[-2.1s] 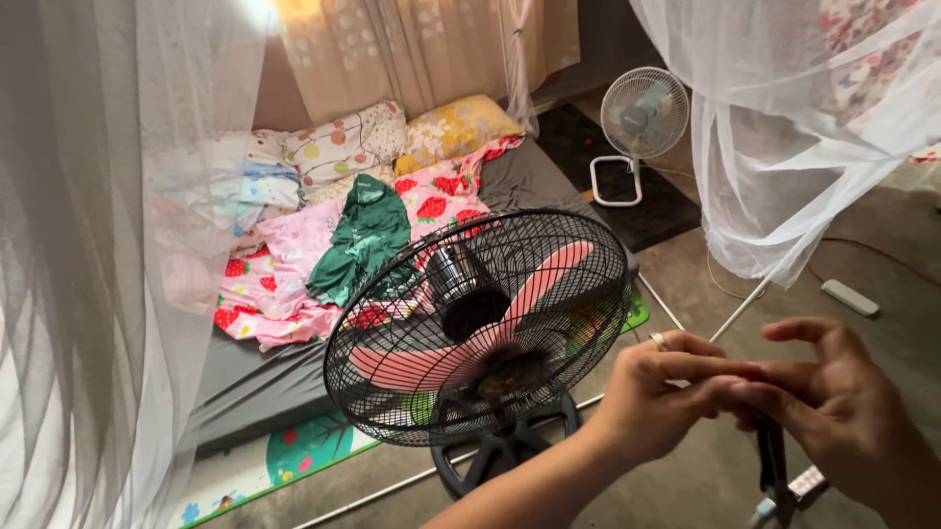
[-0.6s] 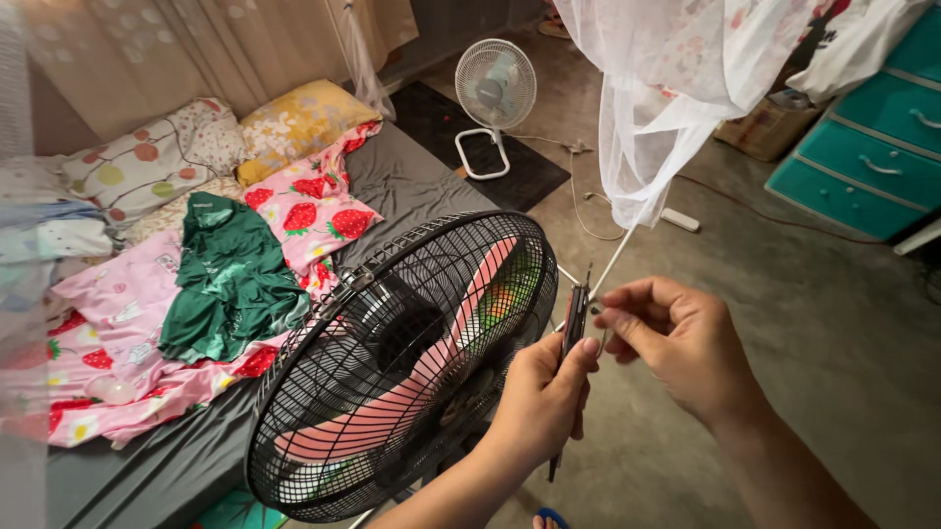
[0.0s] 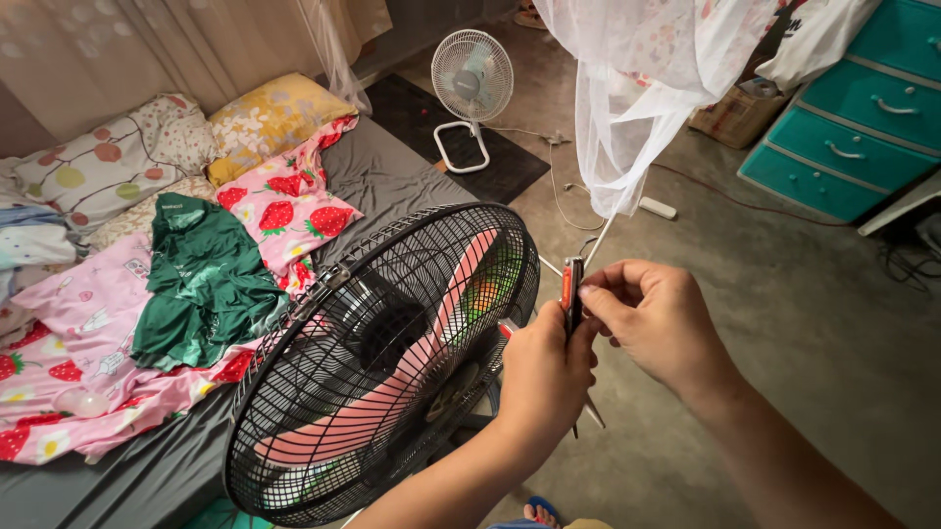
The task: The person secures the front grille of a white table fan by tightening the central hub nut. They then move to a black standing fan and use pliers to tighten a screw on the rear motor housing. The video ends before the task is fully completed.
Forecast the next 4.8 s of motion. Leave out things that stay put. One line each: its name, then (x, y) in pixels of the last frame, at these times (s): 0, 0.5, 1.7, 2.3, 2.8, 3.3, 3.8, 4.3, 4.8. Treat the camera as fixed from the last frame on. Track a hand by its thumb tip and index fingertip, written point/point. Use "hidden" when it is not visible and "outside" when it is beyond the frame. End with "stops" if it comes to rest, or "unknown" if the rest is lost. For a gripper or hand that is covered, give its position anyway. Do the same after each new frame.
orange and black multitool pliers: (568, 331) (574, 323) (583, 374) (572, 417) (562, 415) (549, 405) (540, 389) (536, 353) (489, 354)
left hand: (591, 324)/(581, 336) (595, 331)/(565, 336) (604, 363)/(602, 387) (601, 321)/(590, 393) (592, 303)/(595, 381) (568, 304)/(620, 372) (570, 287)/(586, 376) (554, 315)/(580, 338) (491, 356)/(512, 373)
right hand: (588, 291)/(587, 292) (597, 288)/(595, 292) (634, 309)/(617, 284) (621, 329)/(621, 314) (628, 347)/(616, 329) (616, 331)/(598, 314) (587, 322)/(576, 312) (588, 265)/(570, 286) (514, 313)/(488, 325)

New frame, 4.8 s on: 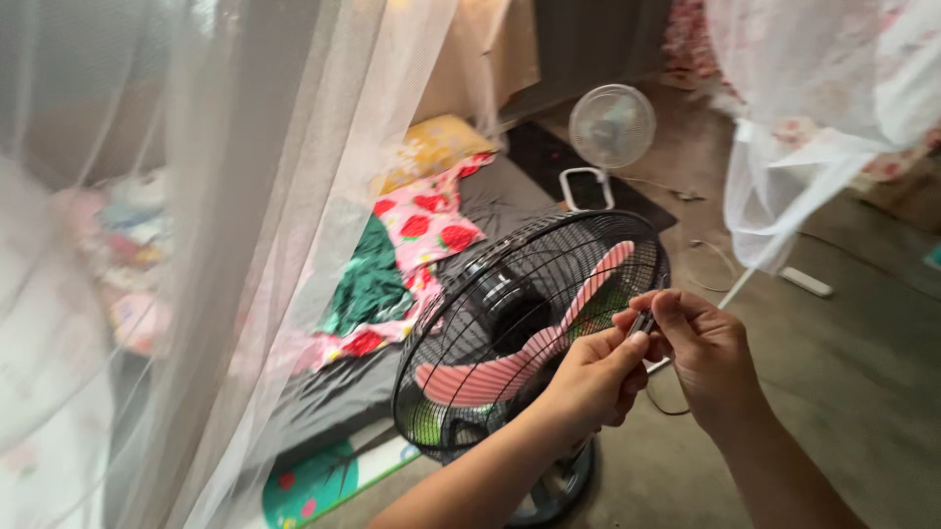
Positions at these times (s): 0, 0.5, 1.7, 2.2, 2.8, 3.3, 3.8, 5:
orange and black multitool pliers: (637, 332) (639, 353) hidden hidden hidden outside (622, 435) (588, 225)
left hand: (639, 334)/(655, 353) (647, 364)/(657, 382) unknown

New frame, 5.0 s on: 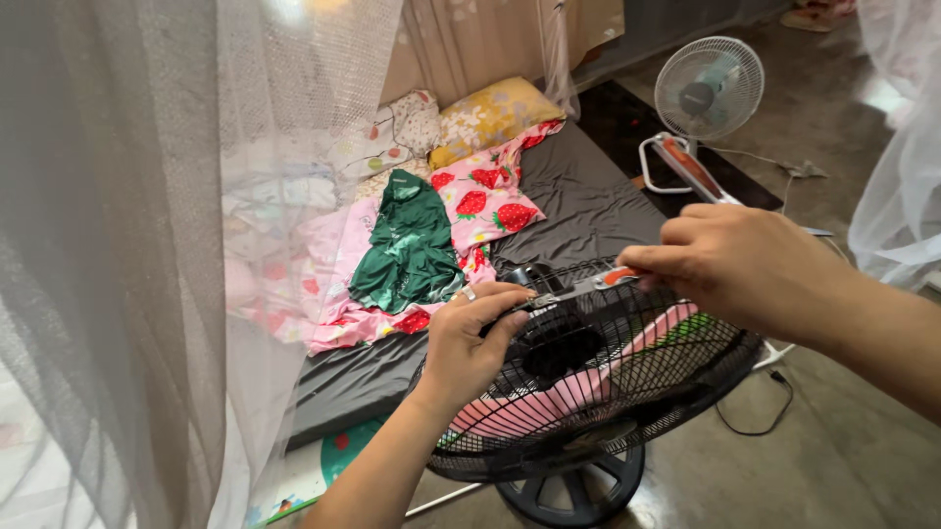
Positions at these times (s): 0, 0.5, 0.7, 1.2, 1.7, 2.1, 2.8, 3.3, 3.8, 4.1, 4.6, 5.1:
orange and black multitool pliers: (669, 250) (677, 256) (669, 261) (669, 267) (682, 258) (691, 259) (677, 249) (675, 241) (660, 256) (677, 243) (698, 279) (683, 269)
left hand: (524, 317)/(529, 296) (530, 320)/(537, 300) (532, 322)/(536, 301) (532, 324)/(538, 302) (529, 325)/(534, 305) (535, 302)/(536, 296) (596, 290)/(588, 272) (602, 288)/(591, 265) (572, 320)/(549, 257) (575, 344)/(552, 271) stops
right hand: (647, 294)/(622, 262) (652, 293)/(631, 267) (650, 296)/(625, 271) (638, 303)/(617, 274) (652, 296)/(607, 267) (651, 307)/(601, 272) (651, 254)/(671, 175) (661, 256)/(633, 197) (663, 287)/(625, 201) (684, 266)/(662, 232) (723, 307)/(673, 239) (730, 326)/(681, 229)

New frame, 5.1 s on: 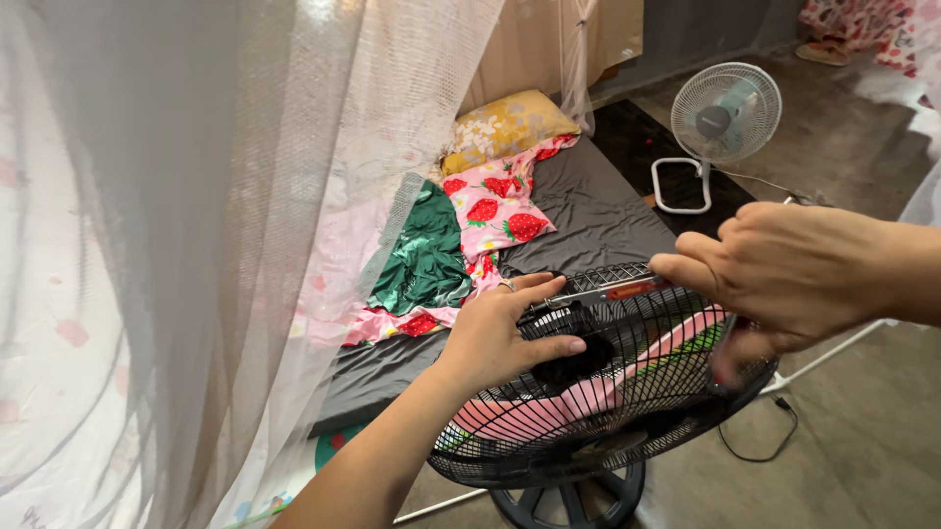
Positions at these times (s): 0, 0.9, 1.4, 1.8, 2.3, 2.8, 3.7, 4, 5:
orange and black multitool pliers: (684, 287) (626, 243) (652, 219) (659, 212) (660, 195) (684, 178) (724, 201) (720, 249) (735, 278)
left hand: (578, 351)/(560, 279) (625, 292)/(607, 231) (657, 277)/(668, 224) (668, 232)/(675, 244) (640, 156)/(678, 210) (638, 148)/(666, 245) (662, 238)/(665, 224) (645, 250)/(645, 247) (658, 284)/(652, 275)
right hand: (726, 345)/(684, 248) (680, 235)/(614, 224) (642, 237)/(619, 211) (706, 157)/(715, 70) (645, 262)/(667, 195) (736, 239)/(754, 129) (865, 191)/(764, 156) (836, 281)/(737, 220) (735, 187)/(751, 160)

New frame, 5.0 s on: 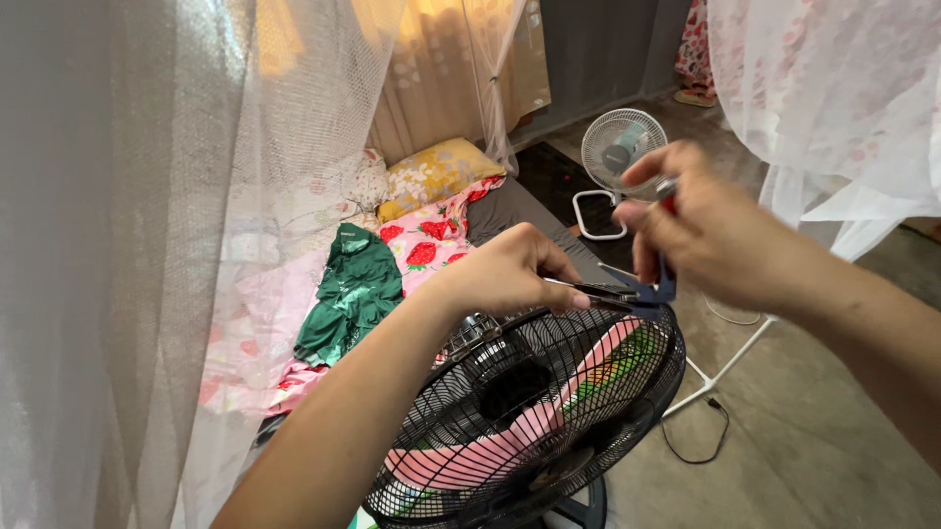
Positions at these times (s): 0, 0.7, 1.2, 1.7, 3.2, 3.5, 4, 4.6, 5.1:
orange and black multitool pliers: (644, 292) (565, 288) (575, 308) (559, 326) (548, 323) (552, 326) (551, 318) (559, 314) (556, 321)
left hand: (582, 306)/(576, 298) (529, 303)/(521, 275) (497, 374)/(482, 342) (488, 366)/(483, 348) (492, 363)/(488, 344) (490, 360)/(488, 342) (494, 360)/(490, 342) stops
right hand: (629, 214)/(639, 190) (556, 233)/(567, 296) (581, 350)/(565, 297) (556, 372)/(540, 315) (562, 334)/(531, 316) (567, 326)/(537, 306) (567, 332)/(518, 288) (576, 319)/(562, 301) (582, 332)/(535, 292)

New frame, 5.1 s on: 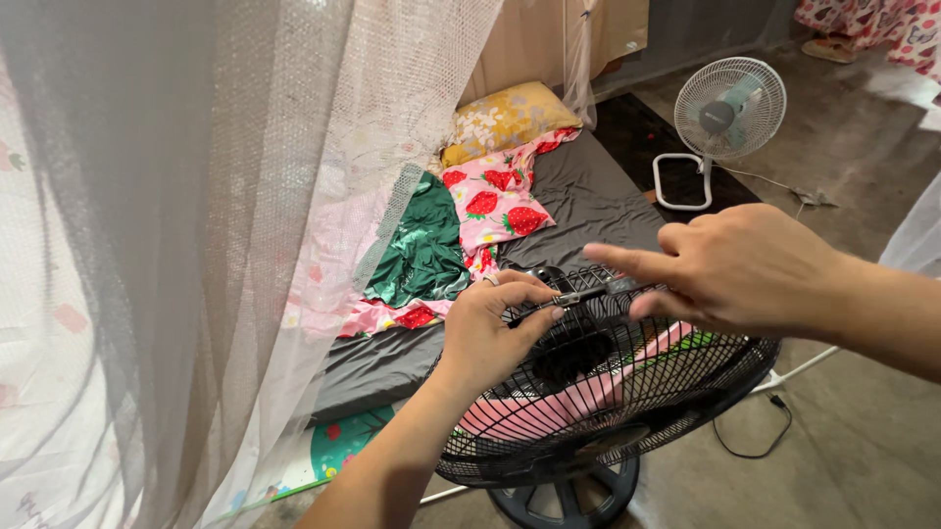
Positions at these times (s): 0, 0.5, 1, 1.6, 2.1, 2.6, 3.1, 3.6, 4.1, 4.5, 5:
orange and black multitool pliers: (626, 285) (637, 274) (627, 270) (629, 278) (620, 269) (611, 247) (665, 252) (661, 255) (633, 239) (615, 233) (623, 237)
left hand: (557, 318)/(554, 298) (553, 315)/(548, 297) (560, 315)/(555, 297) (555, 318)/(552, 298) (539, 304)/(536, 288) (538, 277)/(536, 264) (569, 284)/(566, 268) (568, 278)/(565, 259) (545, 259)/(543, 247) stops
right hand: (655, 301)/(607, 251) (654, 301)/(630, 252) (645, 264)/(644, 245) (664, 282)/(612, 253) (640, 287)/(604, 260) (634, 266)/(600, 240) (681, 284)/(662, 241) (669, 268)/(657, 239) (669, 264)/(623, 232) (658, 243)/(603, 220) (641, 243)/(625, 225)

